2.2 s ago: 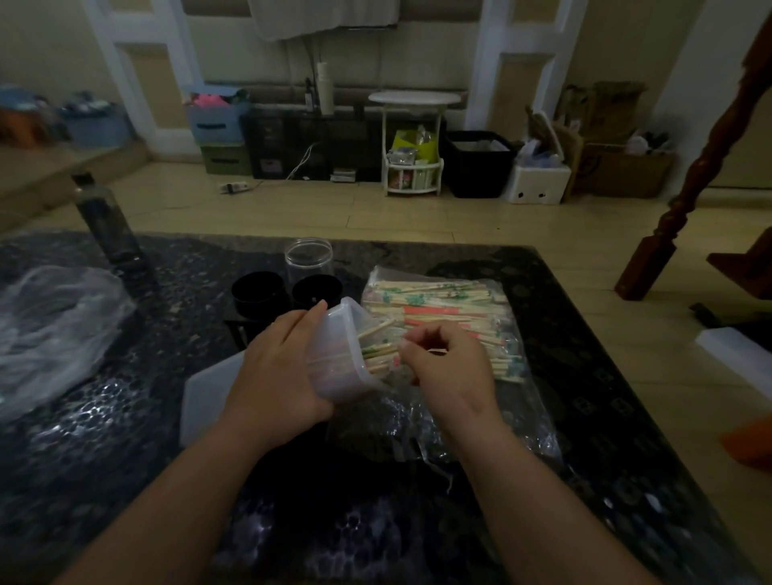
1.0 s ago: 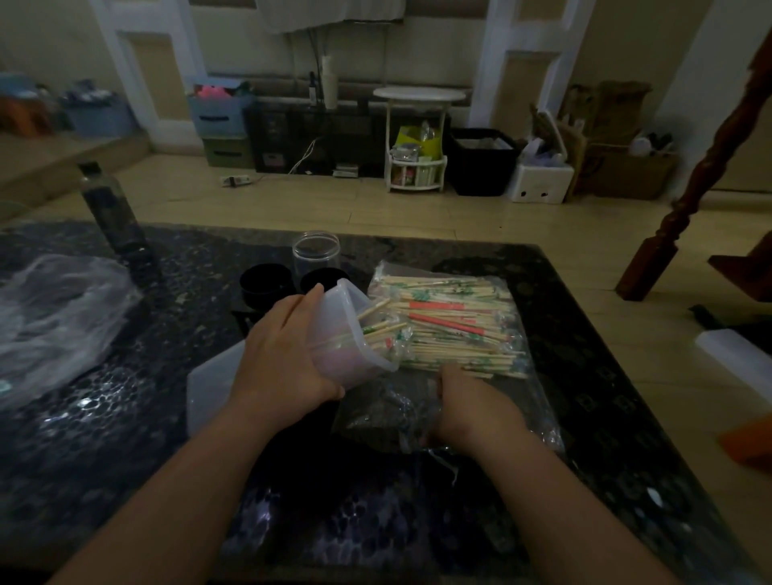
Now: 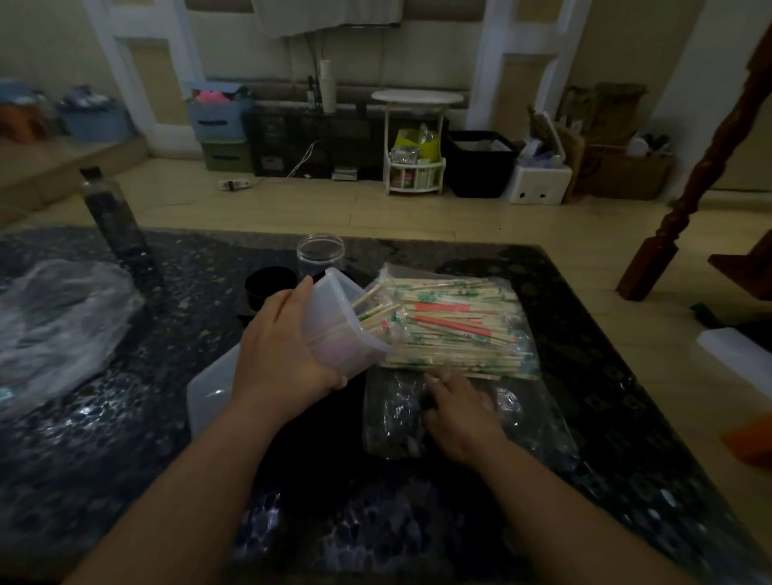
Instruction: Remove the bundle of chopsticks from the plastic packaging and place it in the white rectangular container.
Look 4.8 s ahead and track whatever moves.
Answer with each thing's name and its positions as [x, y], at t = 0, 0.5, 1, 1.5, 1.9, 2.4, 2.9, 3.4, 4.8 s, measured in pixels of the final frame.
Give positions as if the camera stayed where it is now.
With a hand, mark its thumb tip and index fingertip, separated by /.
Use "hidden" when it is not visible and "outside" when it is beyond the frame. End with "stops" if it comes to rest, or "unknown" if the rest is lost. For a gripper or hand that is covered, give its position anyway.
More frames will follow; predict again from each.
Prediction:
white translucent rectangular container: [333, 326] [340, 324] [342, 327] [340, 326] [340, 327] [338, 334] [334, 348] [336, 348] [346, 351]
bunch of green-wrapped chopsticks: hidden hidden [452, 379] [455, 382] [463, 388] [491, 416] [503, 384] [512, 340] [424, 352]
left hand: [347, 382]/[306, 273] [352, 380]/[311, 271] [354, 383]/[315, 273] [353, 381]/[313, 272] [352, 381]/[313, 272] [350, 390]/[311, 278] [347, 405]/[312, 288] [348, 407]/[319, 290] [348, 407]/[333, 299]
right hand: [428, 409]/[428, 371] [434, 373]/[423, 359] [416, 382]/[413, 377] [414, 384]/[419, 372] [422, 392]/[410, 367] [425, 400]/[430, 386] [439, 359]/[450, 357] [485, 295]/[476, 316] [397, 341]/[411, 323]

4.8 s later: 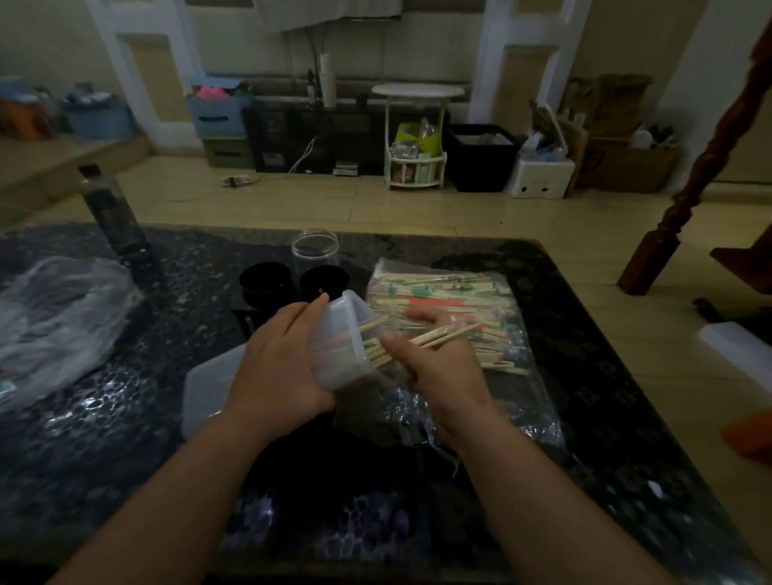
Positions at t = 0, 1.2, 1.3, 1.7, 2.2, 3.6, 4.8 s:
white translucent rectangular container: [335, 345] [334, 340] [335, 340] [335, 340] [336, 338] [328, 326] [330, 328]
left hand: [337, 400]/[323, 293] [343, 399]/[317, 286] [343, 400]/[316, 285] [343, 397]/[316, 283] [342, 395]/[314, 283] [337, 379]/[303, 272] [337, 381]/[305, 273]
right hand: [383, 335]/[398, 317] [449, 394]/[447, 398] [445, 424]/[455, 417] [435, 428]/[459, 423] [443, 417]/[461, 359] [430, 375]/[415, 373] [434, 385]/[425, 367]

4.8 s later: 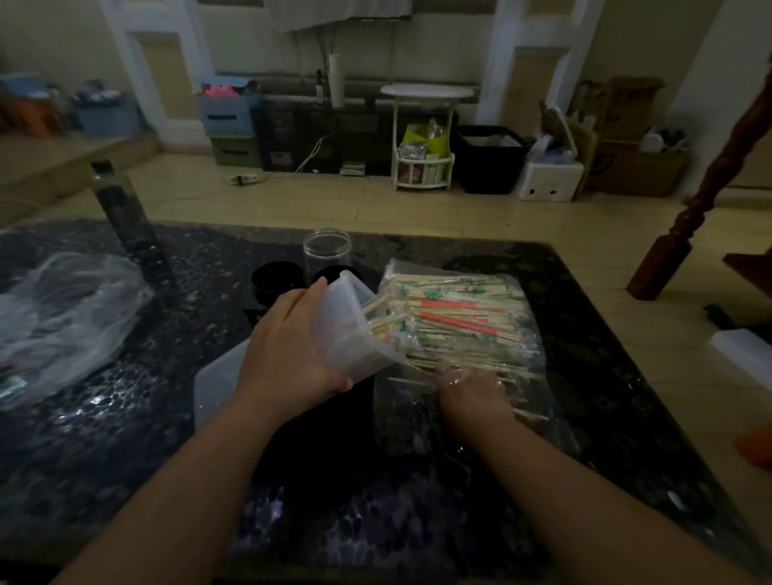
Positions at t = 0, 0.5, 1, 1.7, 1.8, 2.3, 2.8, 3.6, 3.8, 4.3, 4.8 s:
white translucent rectangular container: [345, 329] [345, 338] [341, 341] [348, 344] [349, 345] [353, 346] [350, 344] [347, 339] [346, 338] [334, 323] [329, 317]
bunch of chopsticks with a red wrapper: [473, 393] [501, 419] [486, 355] [486, 330] [471, 335] [397, 353] hidden hidden hidden hidden hidden
left hand: [352, 384]/[321, 273] [353, 394]/[326, 279] [362, 395]/[330, 284] [357, 407]/[336, 287] [358, 407]/[339, 289] [358, 407]/[341, 290] [360, 405]/[340, 287] [355, 400]/[329, 283] [355, 397]/[327, 281] [346, 376]/[307, 269] [338, 365]/[302, 264]
right hand: [447, 389]/[438, 370] [439, 406]/[453, 411] [467, 309]/[464, 335] [496, 286]/[485, 312] [457, 299]/[464, 318] [431, 330]/[437, 326] [436, 334]/[424, 332] [449, 407]/[461, 416] [446, 418]/[450, 411] [442, 404]/[454, 358] [435, 374]/[439, 334]

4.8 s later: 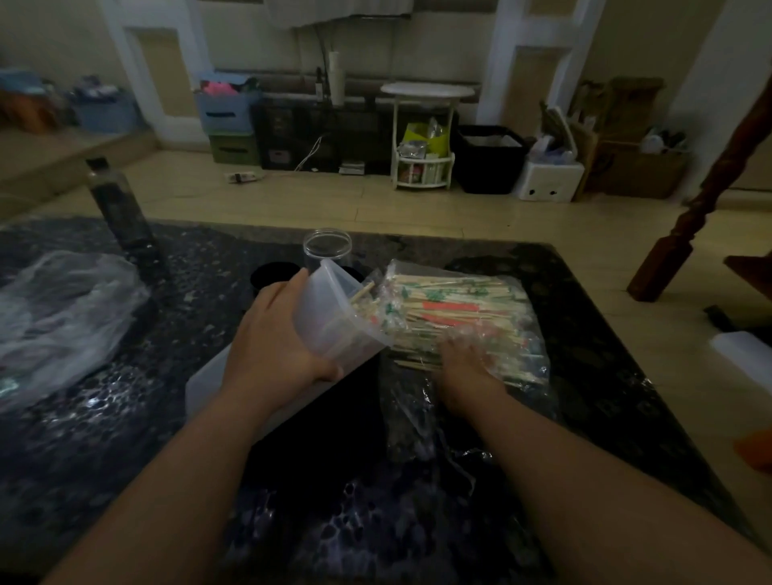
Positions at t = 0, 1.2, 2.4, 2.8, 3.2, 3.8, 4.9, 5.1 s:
white translucent rectangular container: [330, 320] [340, 325] [346, 332] [346, 334] [347, 348] [350, 350] [356, 355] [359, 357]
bunch of green-wrapped chopsticks: hidden [475, 388] [482, 411] [500, 423] [523, 410] [555, 346] [420, 363] [409, 365]
left hand: [340, 370]/[303, 265] [347, 379]/[312, 271] [352, 385]/[321, 275] [353, 390]/[323, 276] [357, 406]/[327, 285] [363, 407]/[337, 291] [364, 420]/[344, 296] [362, 417]/[347, 298]
right hand: [438, 377]/[441, 337] [435, 403]/[445, 373] [451, 399]/[447, 386] [444, 400]/[448, 386] [467, 398]/[496, 402] [518, 299]/[495, 318] [450, 353]/[452, 343] [422, 360]/[421, 354]

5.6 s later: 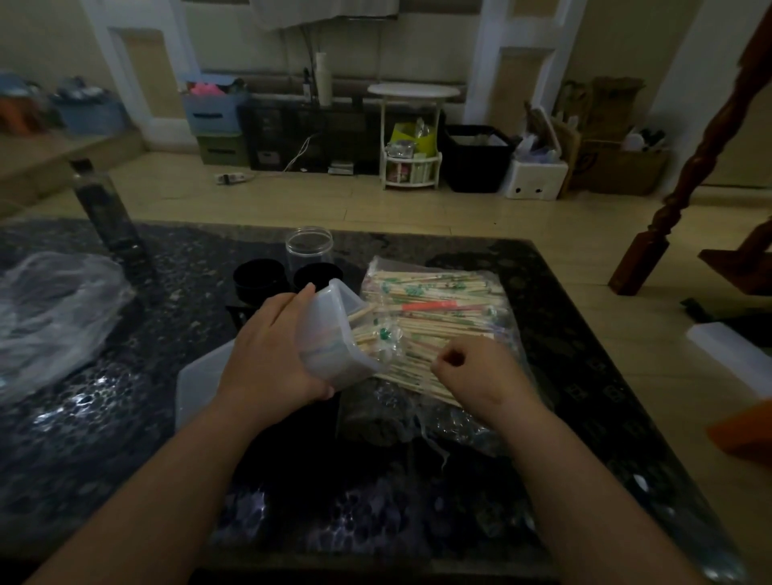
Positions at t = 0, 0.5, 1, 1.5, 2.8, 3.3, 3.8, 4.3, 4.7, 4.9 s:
bunch of bare and wrapped chopsticks: hidden hidden hidden [456, 400] [455, 402] [457, 404] [445, 397] [436, 357] [482, 326] [473, 325]
left hand: [336, 392]/[308, 280] [336, 392]/[310, 280] [336, 391]/[309, 280] [338, 392]/[313, 280] [340, 390]/[315, 280] [339, 392]/[314, 281] [336, 380]/[311, 280] [342, 391]/[313, 286] [342, 391]/[319, 286] [339, 396]/[323, 290]
right hand: [432, 360]/[436, 373] [431, 424]/[442, 407] [439, 422]/[440, 368] [430, 399]/[434, 386] [438, 410]/[443, 401] [440, 405]/[438, 399] [400, 395]/[423, 393] [423, 331]/[432, 336] [479, 275]/[455, 304] [471, 282]/[444, 307]

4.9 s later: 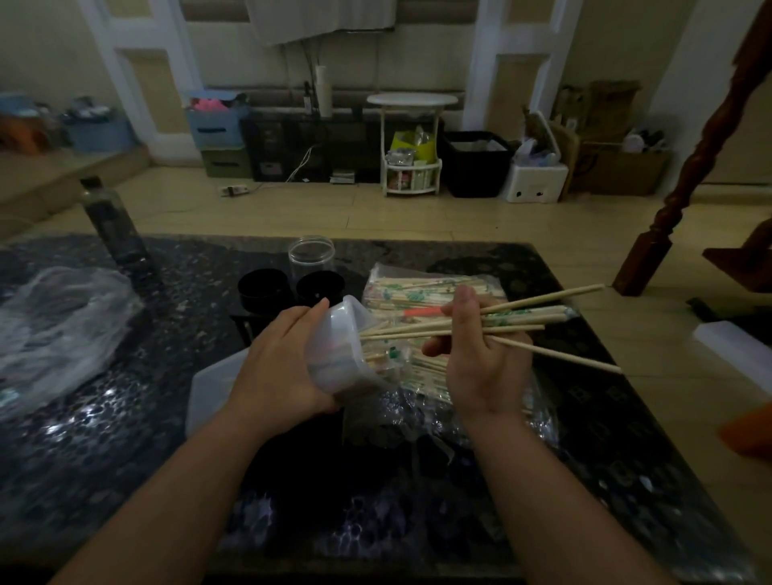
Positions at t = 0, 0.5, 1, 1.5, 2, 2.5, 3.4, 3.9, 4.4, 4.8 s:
bunch of bare and wrapped chopsticks: [470, 328] [421, 333] [386, 339] [380, 354] hidden hidden hidden hidden hidden hidden
small bunch of wooden chopsticks: hidden hidden hidden hidden hidden hidden [464, 406] [462, 408] [448, 406] [447, 402]
left hand: [342, 401]/[324, 297] [342, 405]/[327, 299] [341, 407]/[326, 298] [343, 411]/[327, 298] [341, 401]/[310, 288] stops
right hand: [466, 286]/[442, 312] [388, 326]/[388, 328] [423, 322]/[428, 317] [403, 339]/[400, 341] [451, 422]/[451, 422] [469, 405]/[468, 404] [431, 406]/[433, 385] [438, 402]/[436, 384] [436, 419]/[438, 409] [437, 409]/[435, 397]

